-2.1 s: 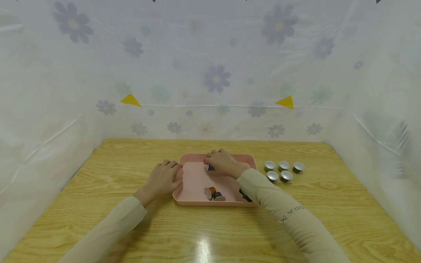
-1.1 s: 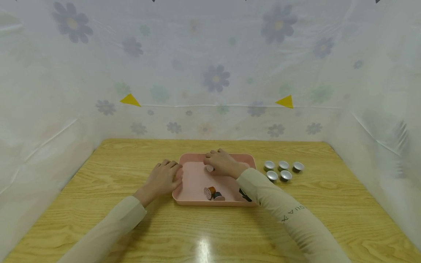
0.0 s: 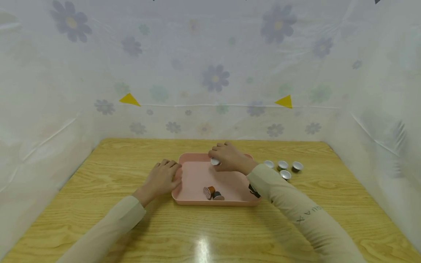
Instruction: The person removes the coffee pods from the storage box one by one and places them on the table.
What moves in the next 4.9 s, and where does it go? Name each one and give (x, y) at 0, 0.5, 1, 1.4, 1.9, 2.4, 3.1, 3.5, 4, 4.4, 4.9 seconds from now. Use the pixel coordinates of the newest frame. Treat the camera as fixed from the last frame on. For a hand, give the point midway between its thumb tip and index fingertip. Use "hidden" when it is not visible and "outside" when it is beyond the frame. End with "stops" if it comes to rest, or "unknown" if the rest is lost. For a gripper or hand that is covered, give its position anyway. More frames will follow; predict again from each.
blue coffee pod: (215, 161) (224, 158) (236, 158) (245, 160) (256, 160) (269, 162) (286, 166) (297, 169) (299, 174) stops
right hand: (214, 163) (223, 160) (235, 160) (243, 161) (254, 162) (268, 163) (285, 167) (294, 170) (298, 175) stops

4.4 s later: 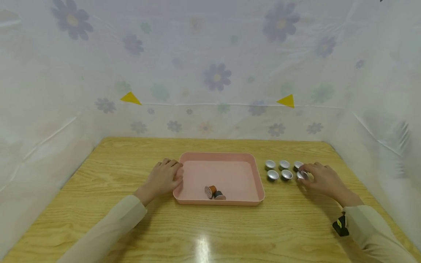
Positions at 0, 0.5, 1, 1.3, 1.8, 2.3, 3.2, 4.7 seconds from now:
right hand: (302, 177) (301, 176) (302, 177) (303, 175) (299, 172) (286, 172) (263, 176) (229, 191)

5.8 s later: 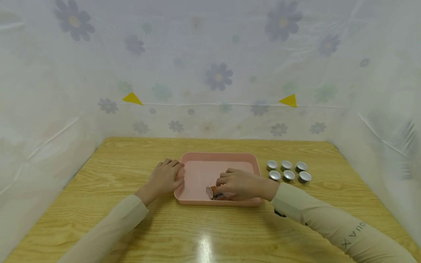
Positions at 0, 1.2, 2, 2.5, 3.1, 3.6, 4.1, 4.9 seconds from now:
dark gray coffee pod: (220, 196) (220, 196) (222, 195) (225, 192) (232, 187) (237, 182) (243, 178) (256, 172)
right hand: (222, 197) (220, 197) (220, 195) (225, 193) (233, 189) (238, 183) (245, 178) (257, 174)

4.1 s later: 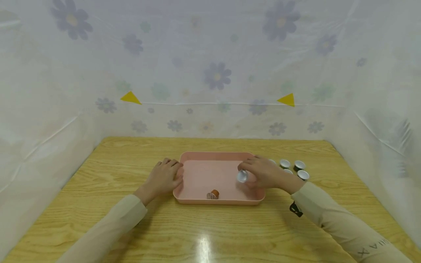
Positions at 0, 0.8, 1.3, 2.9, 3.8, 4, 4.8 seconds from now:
dark gray coffee pod: (242, 177) (255, 171) (264, 173) (276, 187) stops
right hand: (244, 177) (256, 173) (265, 175) (278, 187) (278, 189) (278, 189) (276, 184)

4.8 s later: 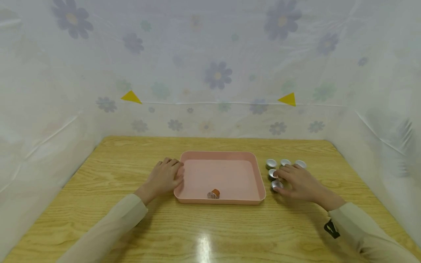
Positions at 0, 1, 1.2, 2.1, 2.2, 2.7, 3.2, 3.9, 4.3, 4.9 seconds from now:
right hand: (277, 183) (251, 184) (244, 186) (223, 191) (221, 191) (217, 192) (214, 194) (212, 194) (211, 194) (211, 190)

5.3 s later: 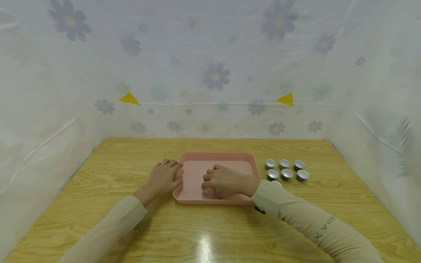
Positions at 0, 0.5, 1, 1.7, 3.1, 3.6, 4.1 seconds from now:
orange coffee pod: (209, 192) (212, 189) (218, 186) (232, 180) (263, 173) (274, 174) (286, 177)
right hand: (211, 191) (213, 190) (221, 189) (233, 184) (264, 176) (276, 175) (287, 179)

